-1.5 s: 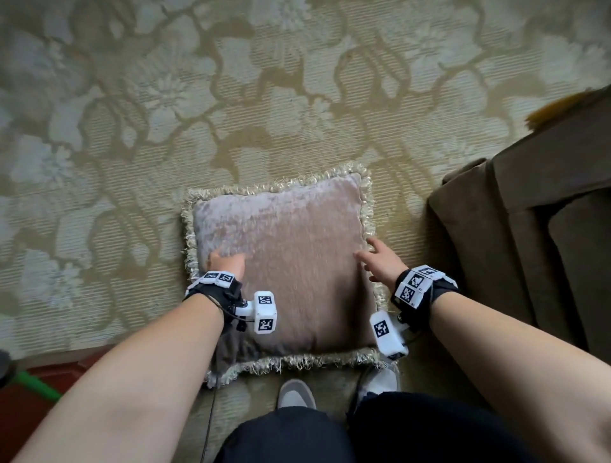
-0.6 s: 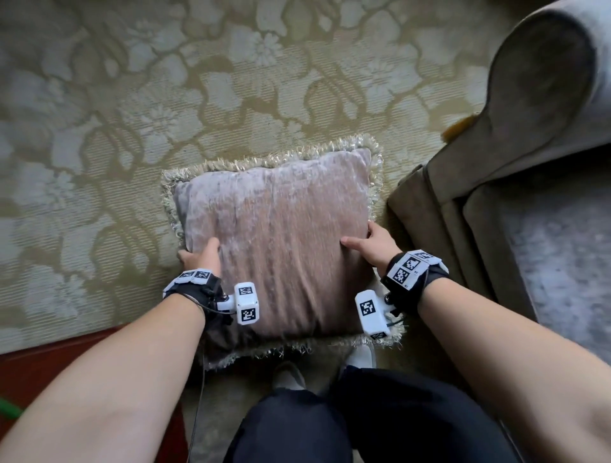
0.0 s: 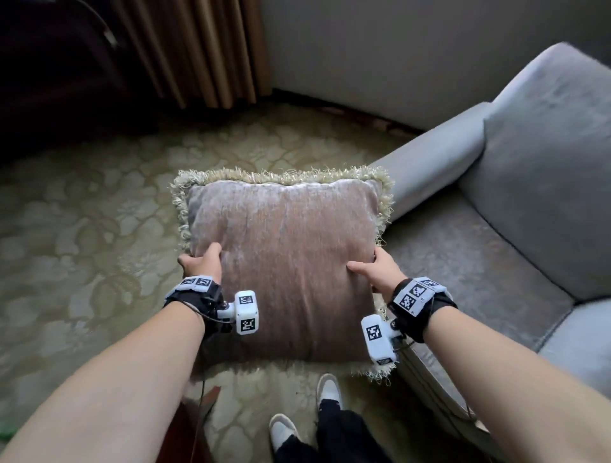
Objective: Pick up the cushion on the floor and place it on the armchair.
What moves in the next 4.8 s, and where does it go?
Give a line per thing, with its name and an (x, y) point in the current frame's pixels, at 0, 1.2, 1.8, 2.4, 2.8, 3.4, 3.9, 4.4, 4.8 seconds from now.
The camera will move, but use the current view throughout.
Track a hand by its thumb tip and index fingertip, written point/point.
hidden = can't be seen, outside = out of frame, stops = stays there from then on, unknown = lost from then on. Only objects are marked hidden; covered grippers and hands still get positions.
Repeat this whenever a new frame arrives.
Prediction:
pink velvet fringed cushion: (286, 267) outside outside outside (606, 188) (578, 198) (572, 200) (583, 197) (583, 197)
left hand: (217, 247)/(197, 256) (557, 152)/(535, 150) (524, 170)/(524, 162) (544, 188)/(563, 164) (512, 166)/(502, 148) (481, 223)/(467, 205) (470, 219)/(460, 204) (470, 235)/(454, 239) (577, 241)/(549, 242)
right hand: (345, 265)/(355, 254) outside (601, 248)/outside (577, 226)/(604, 208) (601, 256)/outside (517, 271)/(547, 281) (510, 271)/(541, 280) (524, 268)/(536, 279) (610, 277)/outside

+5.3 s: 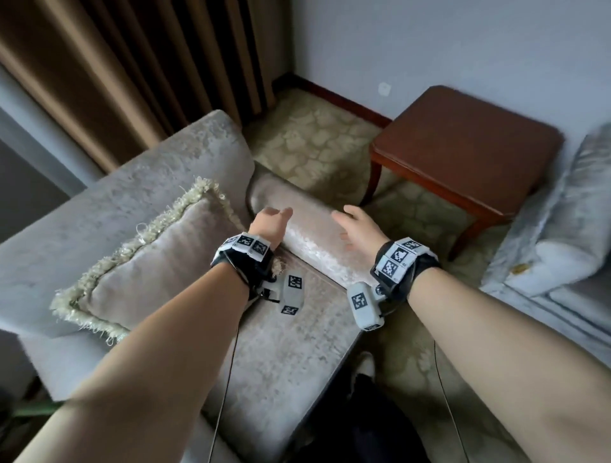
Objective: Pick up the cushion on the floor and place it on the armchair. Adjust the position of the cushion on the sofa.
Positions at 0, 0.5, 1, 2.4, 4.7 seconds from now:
left hand: (289, 208)/(284, 223) (532, 167)/(506, 176) outside outside outside
right hand: (330, 210)/(341, 205) (588, 191)/(581, 193) outside outside outside

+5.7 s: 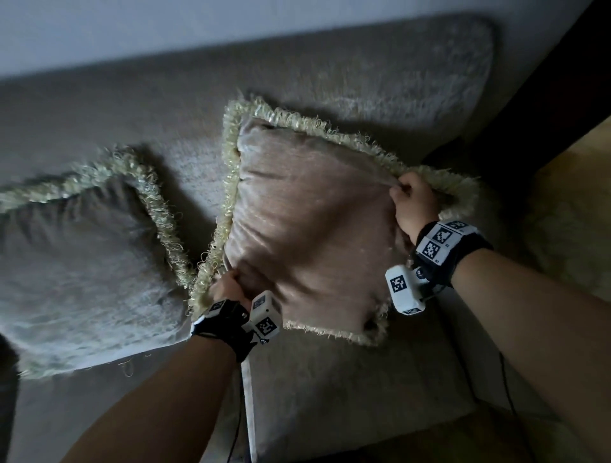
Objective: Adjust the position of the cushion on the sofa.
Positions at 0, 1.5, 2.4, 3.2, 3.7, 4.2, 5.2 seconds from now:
taupe velvet fringed cushion: (320, 224) (338, 199) (331, 218) stops
taupe velvet fringed cushion: (86, 267) (86, 267) (86, 267) (86, 267) (80, 269) (78, 264) (75, 239)
left hand: (244, 270)/(250, 274) (248, 239)/(245, 245) (174, 264)/(172, 269) (5, 345)/(9, 344) unknown
right hand: (393, 186)/(391, 189) (432, 209)/(430, 201) (300, 198)/(306, 164) (87, 238)/(84, 196) (93, 232)/(95, 200) (108, 238)/(109, 237) (161, 259)/(181, 229)

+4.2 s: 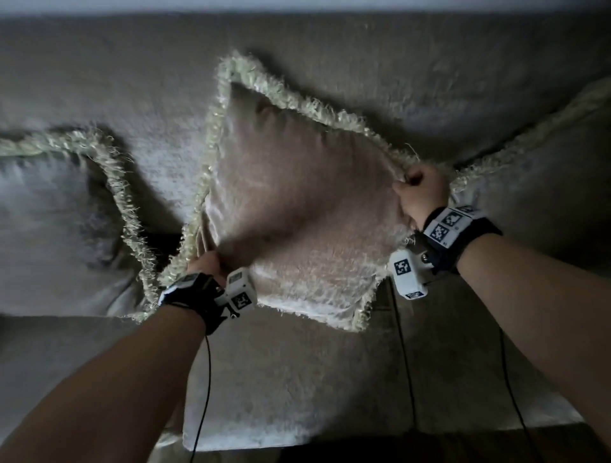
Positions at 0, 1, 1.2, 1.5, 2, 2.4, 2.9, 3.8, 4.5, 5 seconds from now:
taupe velvet fringed cushion: (301, 205) (290, 182) (291, 184) (291, 180) (294, 186) (293, 183) (289, 200) stops
taupe velvet fringed cushion: (57, 229) (57, 229) (57, 229) (57, 229) (57, 229) (57, 229) (57, 229) (57, 229) (57, 229) (40, 224)
left hand: (221, 251)/(221, 255) (201, 225)/(189, 213) (200, 220)/(195, 211) (197, 220)/(204, 213) (194, 221)/(199, 220) (209, 231)/(206, 233) (174, 241)/(175, 238) outside outside outside/(7, 295)
right hand: (395, 182)/(400, 181) (394, 214)/(409, 189) (387, 205)/(391, 201) (402, 197)/(404, 195) (409, 199)/(409, 197) (397, 200)/(399, 198) (346, 190)/(363, 195) outside/(13, 221) outside (35, 194)/(33, 156)

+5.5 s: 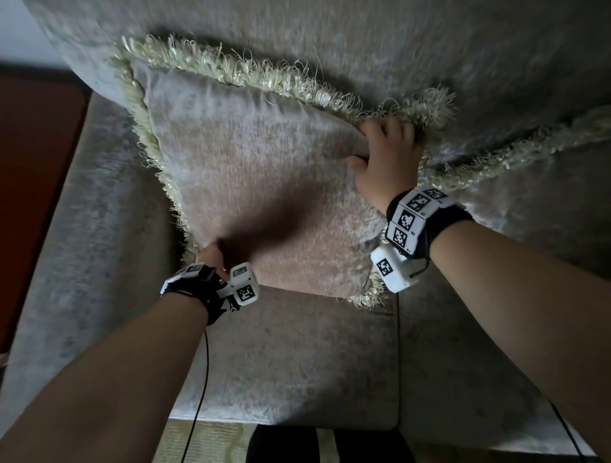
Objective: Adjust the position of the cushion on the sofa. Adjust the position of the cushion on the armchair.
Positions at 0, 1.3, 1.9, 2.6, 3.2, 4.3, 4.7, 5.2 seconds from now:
taupe velvet fringed cushion: (267, 177) (265, 127) (272, 130) (273, 137) (263, 153) (263, 153) hidden hidden
left hand: (234, 250)/(226, 251) (155, 173)/(149, 162) (149, 147)/(149, 155) (160, 179)/(165, 176) (137, 188)/(121, 181) unknown
right hand: (352, 157)/(363, 136) (394, 182)/(411, 187) (407, 177)/(407, 179) (384, 178)/(385, 175) (366, 174)/(394, 140) unknown

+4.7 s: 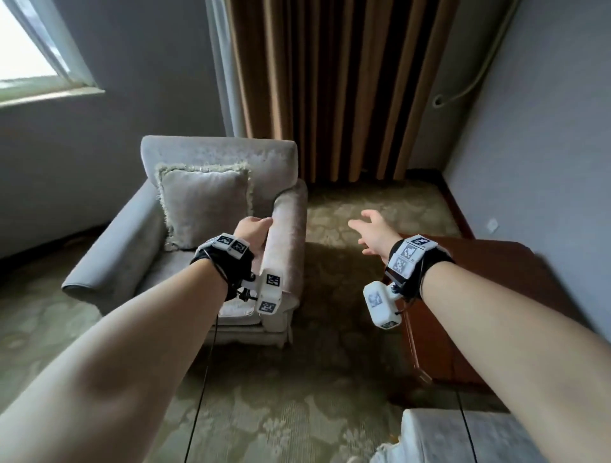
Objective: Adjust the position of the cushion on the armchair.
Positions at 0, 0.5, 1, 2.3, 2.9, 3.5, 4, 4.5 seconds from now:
pink velvet fringed cushion: (205, 205) (205, 205) (205, 205) (202, 193) (207, 205) (207, 196) (209, 182) (213, 190)
left hand: (273, 220)/(272, 233) (216, 183)/(217, 191) (157, 182)/(157, 185) (180, 218)/(181, 223) (187, 226)/(190, 234) (174, 215)/(173, 219) (167, 189)/(165, 185) (173, 194)/(170, 195)
right hand: (350, 221)/(360, 212) (283, 168)/(291, 164) (214, 162)/(223, 158) (218, 181)/(218, 170) (222, 186)/(224, 175) (229, 181)/(229, 181) (236, 192)/(239, 192) (244, 192)/(245, 192)

